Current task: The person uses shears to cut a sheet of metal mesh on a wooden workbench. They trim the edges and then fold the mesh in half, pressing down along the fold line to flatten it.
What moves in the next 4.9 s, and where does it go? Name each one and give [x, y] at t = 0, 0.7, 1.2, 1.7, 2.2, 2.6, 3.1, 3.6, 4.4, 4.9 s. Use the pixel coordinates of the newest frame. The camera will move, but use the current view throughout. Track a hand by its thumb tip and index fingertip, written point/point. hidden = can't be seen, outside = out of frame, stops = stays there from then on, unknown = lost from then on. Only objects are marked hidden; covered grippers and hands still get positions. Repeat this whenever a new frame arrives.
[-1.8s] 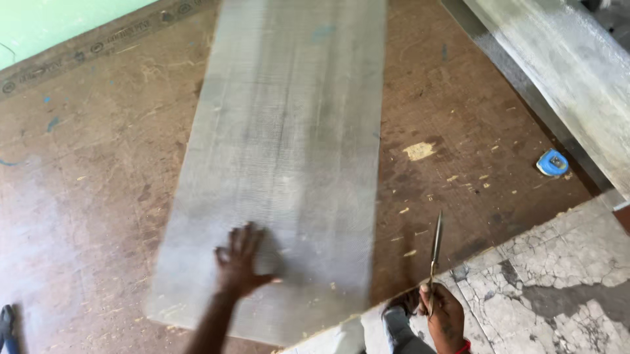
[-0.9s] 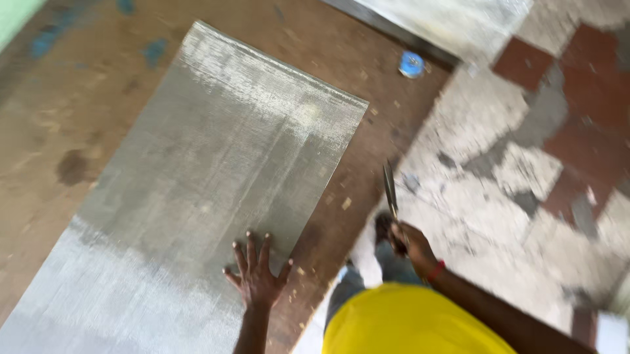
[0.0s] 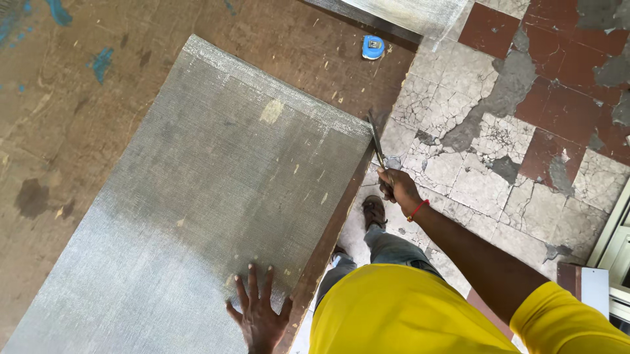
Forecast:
cut metal mesh sheet: [172, 241] [173, 238] [176, 236] [171, 233] [124, 226] [144, 205] [142, 229] [166, 228] [159, 234] [160, 236]
brass-handled shears: [381, 157] [379, 155] [377, 156] [399, 148] [394, 165] [394, 177] [393, 175] [380, 172] [370, 166] [369, 166]
left hand: [292, 299]/[269, 268] [290, 300]/[269, 268] [291, 297]/[269, 266] [269, 251]/[211, 255] [216, 274]/[179, 242] [330, 229]/[278, 206] [299, 277]/[251, 242] [365, 163]/[340, 132] [358, 162]/[337, 134] [358, 163]/[335, 136]
right hand: [381, 168]/[385, 183] [380, 167]/[385, 181] [377, 172]/[383, 184] [395, 159]/[392, 171] [401, 184]/[401, 197] [404, 192]/[405, 206] [405, 188]/[406, 199] [397, 186]/[404, 198] [381, 181]/[390, 192] [381, 180]/[391, 190]

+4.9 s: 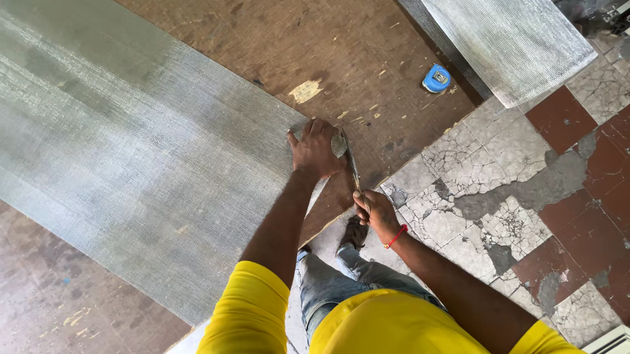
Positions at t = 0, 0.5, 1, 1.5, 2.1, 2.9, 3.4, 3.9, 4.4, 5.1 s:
cut metal mesh sheet: [126, 141] [130, 137] [127, 141] [130, 105] [79, 96] [137, 55] [153, 73] [211, 139] [231, 139] [223, 138]
brass-handled shears: [355, 177] [357, 175] [384, 193] [264, 240] stops
left hand: [342, 166]/[335, 132] [344, 165]/[337, 130] [342, 163]/[334, 120] [232, 275]/[197, 295] [108, 271]/[79, 230] [173, 274]/[148, 257] [155, 287]/[136, 274] [177, 310]/[159, 293] [172, 303]/[168, 299] [172, 300]/[168, 297]
right hand: [356, 193]/[360, 206] [355, 194]/[362, 207] [368, 198]/[363, 204] [380, 132]/[380, 105] [246, 216]/[227, 201] [242, 209]/[249, 216] [239, 225]/[242, 234] [207, 287]/[190, 265] [193, 297]/[186, 287] [193, 282]/[189, 283]

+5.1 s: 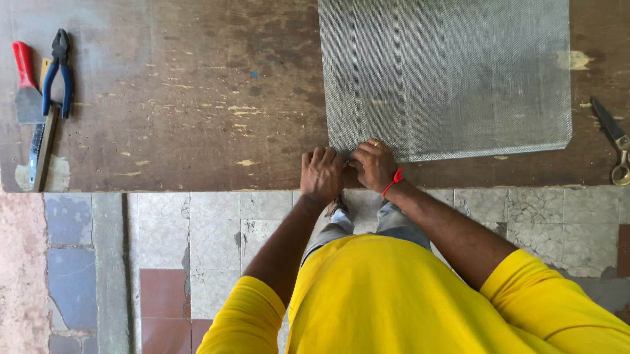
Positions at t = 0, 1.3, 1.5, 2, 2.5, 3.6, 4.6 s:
cut metal mesh sheet: [445, 54] [434, 52] [434, 57] [427, 46] [418, 32] outside [439, 14]
left hand: [341, 165]/[338, 161] [345, 162]/[343, 157] [345, 162]/[342, 157] [338, 161]/[340, 160] [358, 161]/[358, 155] [393, 173]/[389, 159] [382, 175]/[376, 151]
right hand: [356, 162]/[355, 160] [360, 162]/[362, 158] [370, 162]/[369, 161] [380, 158]/[379, 157] [382, 159]/[383, 157] [441, 156]/[439, 150] [415, 171]/[414, 166]

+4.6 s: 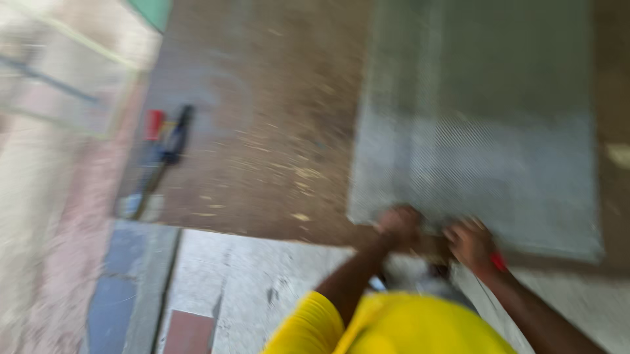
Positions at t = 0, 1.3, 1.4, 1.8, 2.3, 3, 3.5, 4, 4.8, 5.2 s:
cut metal mesh sheet: [477, 108] [421, 136] [427, 137] [426, 137] [425, 139] [422, 132] [425, 129] [420, 133] stops
left hand: [417, 236]/[414, 213] [382, 234]/[376, 223] [381, 234]/[374, 221] [379, 234]/[375, 219] [373, 228]/[375, 231] stops
right hand: [449, 236]/[448, 231] [449, 241]/[450, 241] [454, 237]/[454, 235] [464, 250]/[462, 242] [462, 246]/[462, 244] [473, 250]/[475, 247] [492, 255]/[493, 252] [503, 260]/[503, 257] [516, 258]/[520, 255] [531, 262]/[528, 260]

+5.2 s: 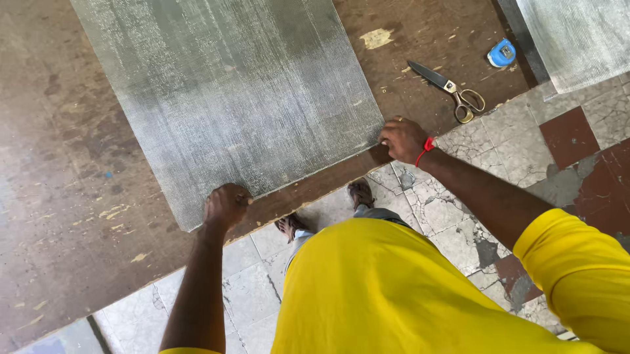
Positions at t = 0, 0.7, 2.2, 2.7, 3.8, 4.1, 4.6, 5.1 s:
cut metal mesh sheet: [226, 79] [207, 16] [205, 95] [230, 135] [200, 128] [205, 127] [203, 126] [215, 125]
left hand: [244, 197]/[250, 198] [238, 198]/[196, 202] [74, 242]/[44, 230] [139, 267]/[125, 242] [130, 242]/[124, 238] [129, 235]/[121, 227] [124, 235]/[116, 231] [131, 230]/[128, 226]
right hand: [386, 142]/[383, 142] [396, 119]/[389, 107] [286, 173]/[286, 148] [194, 241]/[181, 216] [146, 236]/[143, 231] [147, 227]/[145, 223] [155, 227]/[149, 219] [157, 226]/[153, 220]

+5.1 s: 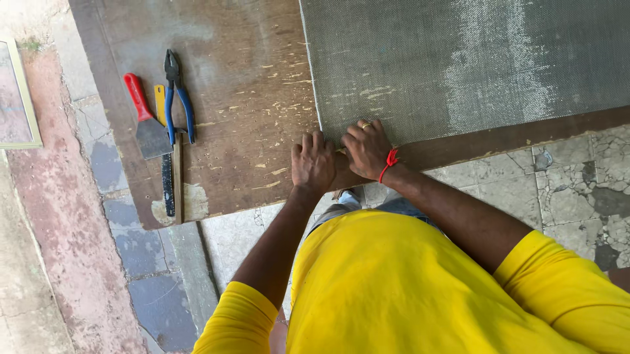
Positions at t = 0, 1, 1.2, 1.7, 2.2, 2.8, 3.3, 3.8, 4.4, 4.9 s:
cut metal mesh sheet: [472, 61] [475, 53] [479, 49] [484, 42] [476, 35] [478, 30] [484, 20] [485, 16] [479, 22] [481, 24]
left hand: [331, 153]/[326, 149] [325, 158]/[325, 150] [324, 162]/[322, 152] [322, 156]/[318, 153] [320, 156]/[318, 155] [315, 156]/[317, 154] [315, 155]/[316, 155] [316, 156]/[316, 156] [313, 156]/[314, 155] [312, 156]/[311, 152]
right hand: [351, 156]/[352, 149] [363, 151]/[361, 147] [364, 149]/[364, 143] [375, 150]/[375, 145] [388, 142]/[386, 140] [399, 143]/[399, 138] [415, 137]/[413, 134] [422, 133]/[420, 130] [430, 128]/[429, 126] [440, 126]/[440, 123]

